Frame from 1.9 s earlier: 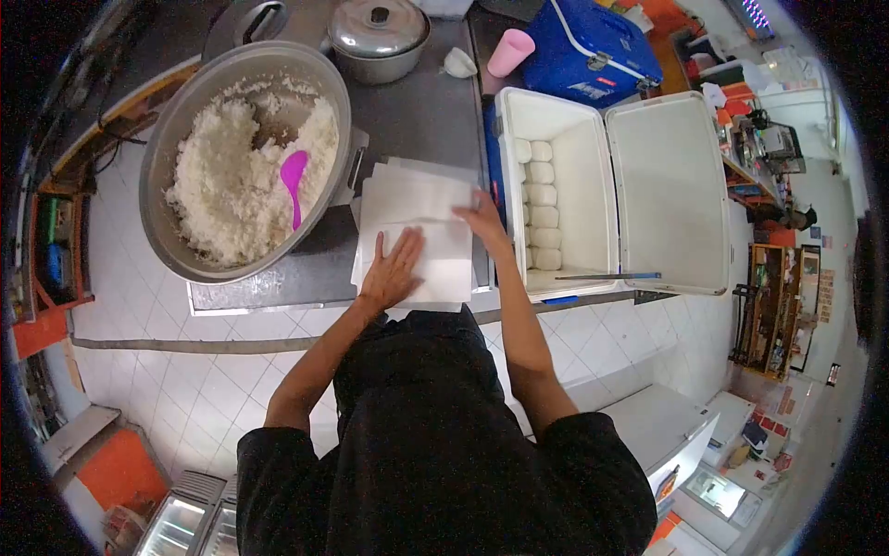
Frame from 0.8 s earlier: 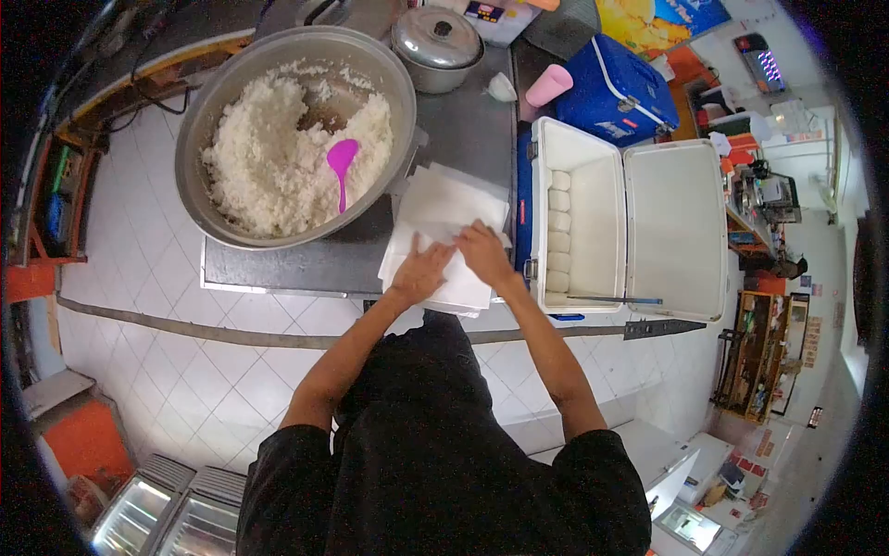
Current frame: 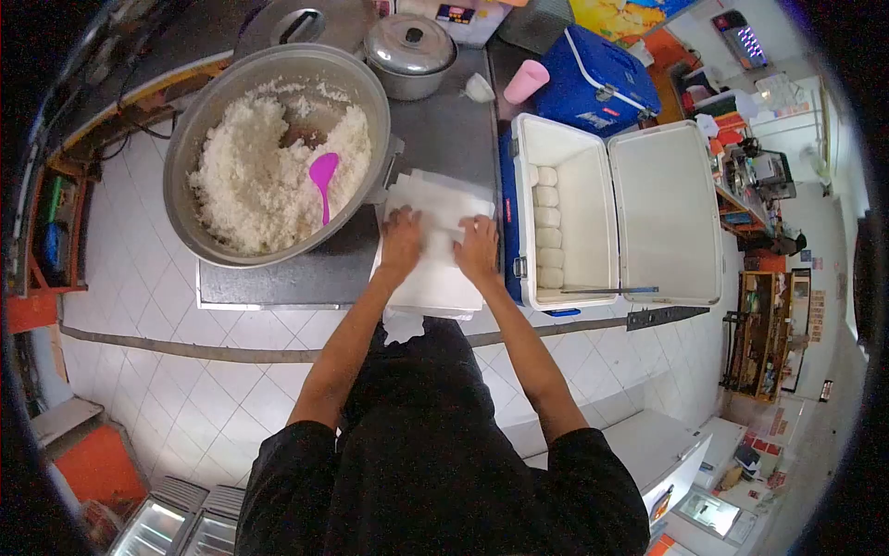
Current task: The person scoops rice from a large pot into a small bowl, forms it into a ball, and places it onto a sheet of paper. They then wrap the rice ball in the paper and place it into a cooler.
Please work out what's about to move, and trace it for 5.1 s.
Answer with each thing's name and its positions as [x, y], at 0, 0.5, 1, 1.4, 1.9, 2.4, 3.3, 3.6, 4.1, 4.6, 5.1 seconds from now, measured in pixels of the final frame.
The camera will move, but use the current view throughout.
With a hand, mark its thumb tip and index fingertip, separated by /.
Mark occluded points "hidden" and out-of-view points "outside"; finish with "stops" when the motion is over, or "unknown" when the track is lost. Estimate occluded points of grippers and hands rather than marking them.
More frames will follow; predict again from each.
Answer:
magenta rice paddle: [324, 178] [324, 178] [324, 178] [324, 178] [324, 178] [324, 178] [324, 178] [322, 168] [322, 173] [294, 129] [295, 179]
small white bowl: [478, 89] [478, 89] [478, 89] [478, 89] [478, 89] [478, 89] [448, 167] [171, 195] [144, 193] [153, 196] [155, 191]
paper-wrapped rice ball: [438, 245] [437, 249] [435, 255] [499, 227] [567, 210] [540, 202] hidden hidden hidden hidden hidden
left hand: [417, 236]/[415, 226] [410, 257]/[417, 239] [420, 254]/[428, 238] [480, 228]/[496, 200] [572, 207]/[564, 187] [537, 115]/[516, 94] [419, 143]/[452, 144] [138, 191]/[173, 161] [125, 199]/[144, 184] [148, 209]/[155, 188] [152, 206]/[152, 187]
right hand: [462, 236]/[465, 228] [464, 256]/[461, 249] [454, 250]/[453, 239] [513, 232]/[513, 222] [554, 216]/[573, 203] [541, 196]/[531, 198] [554, 162]/[556, 158] [324, 184]/[333, 173] [327, 195]/[337, 175] [306, 128]/[310, 123] [305, 175]/[298, 171]

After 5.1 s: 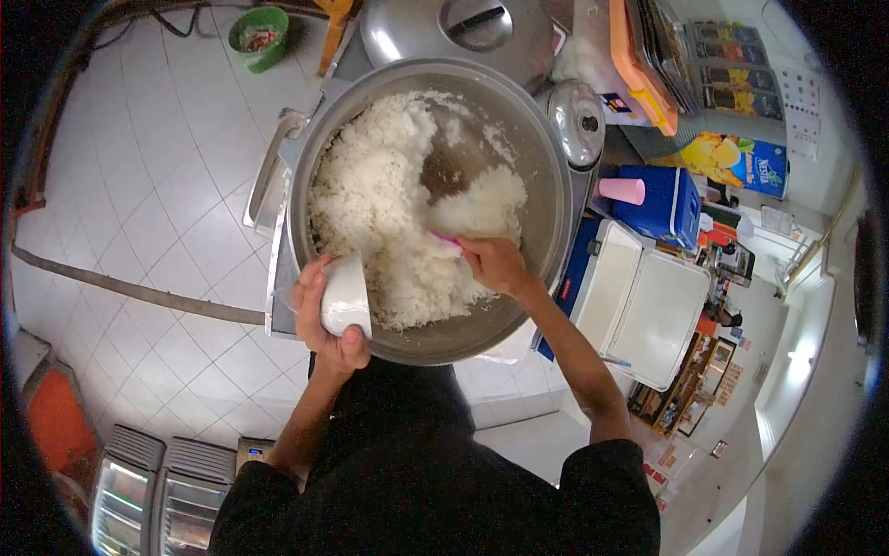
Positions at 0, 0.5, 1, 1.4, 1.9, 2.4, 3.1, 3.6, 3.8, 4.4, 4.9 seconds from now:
magenta rice paddle: [446, 240] [493, 248] [530, 255] [462, 263] [444, 232] [474, 265] [533, 251] [491, 261] [447, 261] [496, 243] [510, 249]
small white bowl: [344, 295] [406, 259] [451, 245] [450, 242] [351, 264] [395, 261] [468, 231] [445, 245] [433, 249] [390, 267] [424, 255]
left hand: [354, 330]/[317, 269] [399, 238]/[418, 221] [421, 217]/[456, 214] [432, 222]/[456, 210] [301, 246]/[334, 213] [376, 234]/[398, 222] [451, 210]/[488, 210] [434, 218]/[460, 218] [420, 224]/[450, 222] [359, 244]/[390, 231] [405, 234]/[431, 226]
right hand: [469, 251]/[457, 238] [522, 274]/[510, 248] [545, 296]/[552, 266] [480, 307]/[478, 287] [466, 248]/[457, 237] [494, 303]/[478, 287] [547, 312]/[536, 288] [527, 313]/[511, 315] [481, 305]/[479, 307] [517, 271]/[515, 264] [529, 305]/[527, 281]

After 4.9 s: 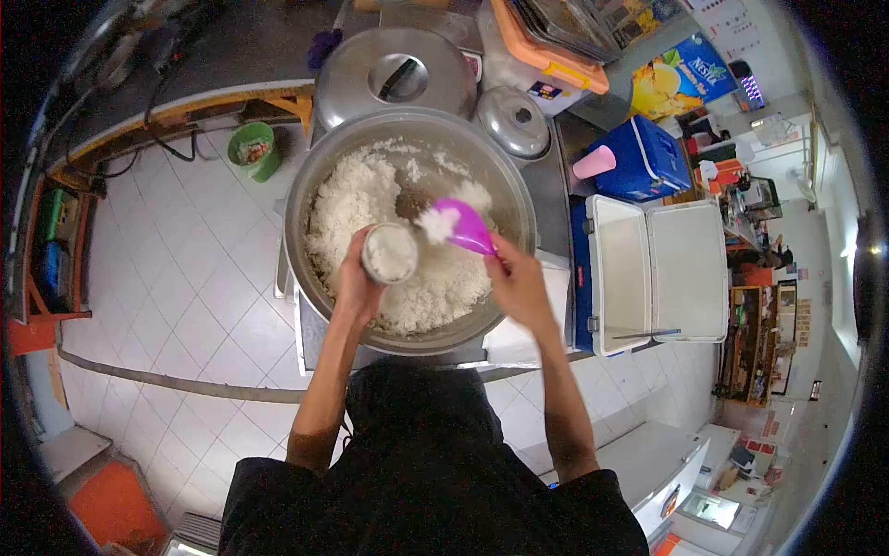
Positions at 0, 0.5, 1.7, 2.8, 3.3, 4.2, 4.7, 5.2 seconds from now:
magenta rice paddle: [464, 229] [436, 232] [486, 267] [439, 251] [376, 164] [437, 245] [477, 200] [428, 242]
small white bowl: [390, 253] [414, 243] [569, 337] [368, 330] [316, 302] [341, 281] [427, 233] [414, 239]
left hand: [363, 234]/[384, 226] [388, 224]/[420, 213] [533, 337]/[535, 325] [324, 337]/[340, 306] [324, 313]/[293, 298] [324, 278]/[321, 261] [403, 221]/[428, 209] [388, 222]/[403, 214]
right hand: [483, 260]/[476, 243] [464, 272]/[453, 261] [586, 320]/[566, 313] [471, 275]/[464, 253] [404, 158]/[384, 144] [447, 244]/[439, 241] [514, 223]/[505, 200] [455, 259]/[456, 265]

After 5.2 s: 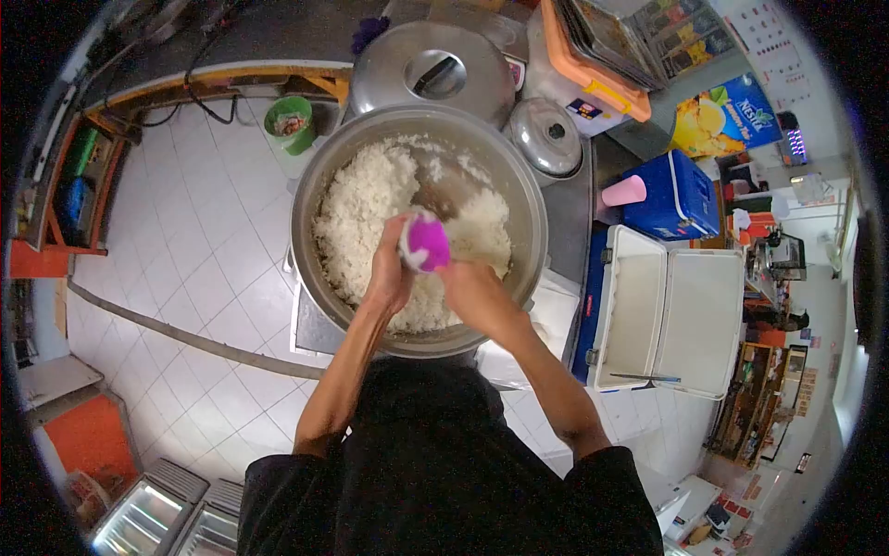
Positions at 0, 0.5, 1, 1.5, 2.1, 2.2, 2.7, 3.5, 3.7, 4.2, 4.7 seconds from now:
magenta rice paddle: [429, 246] [450, 225] [433, 259] [433, 171] [458, 274] [466, 264] [463, 231] [441, 239] [456, 228] [443, 235] [421, 225]
small white bowl: [415, 240] [393, 234] [403, 210] [314, 292] [338, 275] [370, 267] [429, 239] [419, 231] [415, 232] [398, 203] [403, 222]
left hand: [391, 219]/[410, 213] [364, 217]/[391, 209] [329, 203]/[394, 187] [302, 291]/[288, 271] [305, 280]/[304, 256] [337, 251]/[355, 241] [409, 219]/[437, 215] [398, 207]/[422, 204] [394, 205]/[417, 204] [362, 198]/[382, 180] [371, 210]/[393, 192]
right hand: [451, 268]/[452, 274] [474, 260]/[477, 258] [474, 273]/[451, 247] [459, 180]/[458, 169] [468, 279]/[456, 276] [480, 279]/[466, 274] [498, 279]/[481, 238] [445, 268]/[449, 264] [480, 249]/[479, 261] [446, 265]/[433, 279] [429, 252]/[431, 263]

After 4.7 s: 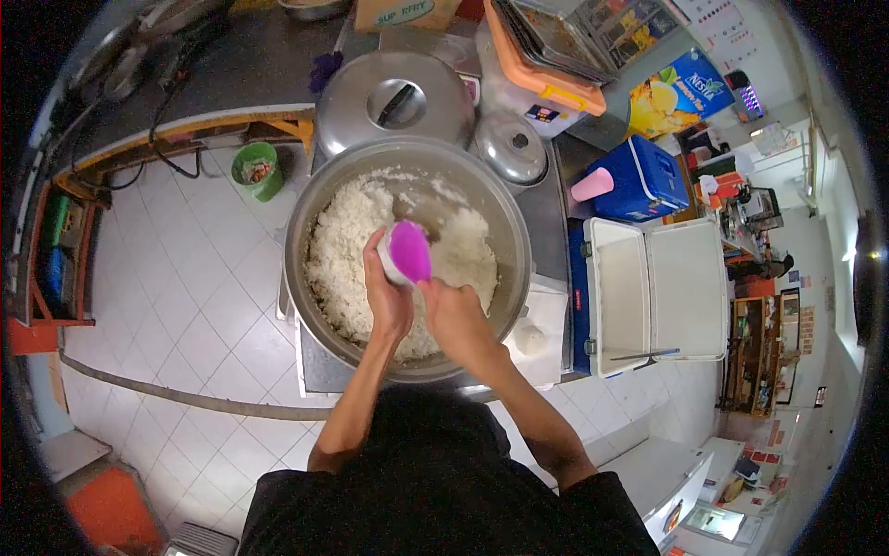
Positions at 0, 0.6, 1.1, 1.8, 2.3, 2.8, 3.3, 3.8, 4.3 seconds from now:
magenta rice paddle: [410, 254] [444, 255] [413, 289] [446, 288] stops
small white bowl: [396, 256] [390, 269] [400, 277] [580, 293] [525, 242] stops
left hand: [364, 250]/[381, 228] [357, 258]/[382, 243] [368, 265]/[396, 254] [530, 381]/[533, 367] [507, 381]/[511, 373] [520, 365]/[519, 362] [531, 368]/[538, 344] [537, 366]/[548, 341] [527, 369]/[529, 350]
right hand: [428, 281]/[430, 290] [456, 293]/[454, 312] [440, 313]/[434, 325] [566, 323]/[608, 266] [556, 305]/[565, 289] [567, 360]/[566, 354] [552, 351]/[555, 345] [546, 311]/[544, 308] [543, 355]/[539, 345]

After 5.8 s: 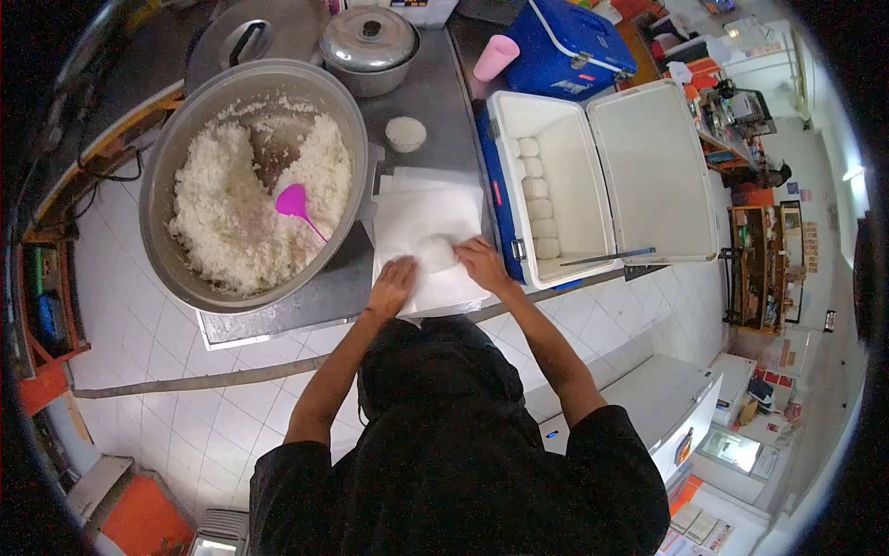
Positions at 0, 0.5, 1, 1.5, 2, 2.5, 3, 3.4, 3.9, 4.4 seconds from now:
small white bowl: [406, 135] [406, 135] [406, 135] [406, 135] [406, 135] [406, 135] [406, 135] [401, 133] [461, 246] [437, 248]
rice ball with paper wrapper: [435, 254] [434, 251] [458, 239] [537, 208] [555, 197] [514, 189] [512, 192] [521, 188] [521, 188] hidden
left hand: [411, 280]/[415, 261] [414, 257]/[415, 237] [443, 245]/[451, 219] [517, 203]/[512, 181] [570, 204]/[545, 172] [500, 208]/[467, 191] [439, 179]/[400, 159] [418, 143]/[372, 117] [440, 288]/[420, 250] [401, 320]/[409, 304]
right hand: [463, 257]/[457, 248] [450, 248]/[447, 237] [480, 228]/[474, 218] [541, 218]/[553, 179] [565, 211]/[564, 180] [521, 188]/[512, 191] [525, 195]/[518, 191] [553, 205]/[543, 205] [481, 224]/[456, 223] [424, 254]/[439, 231]

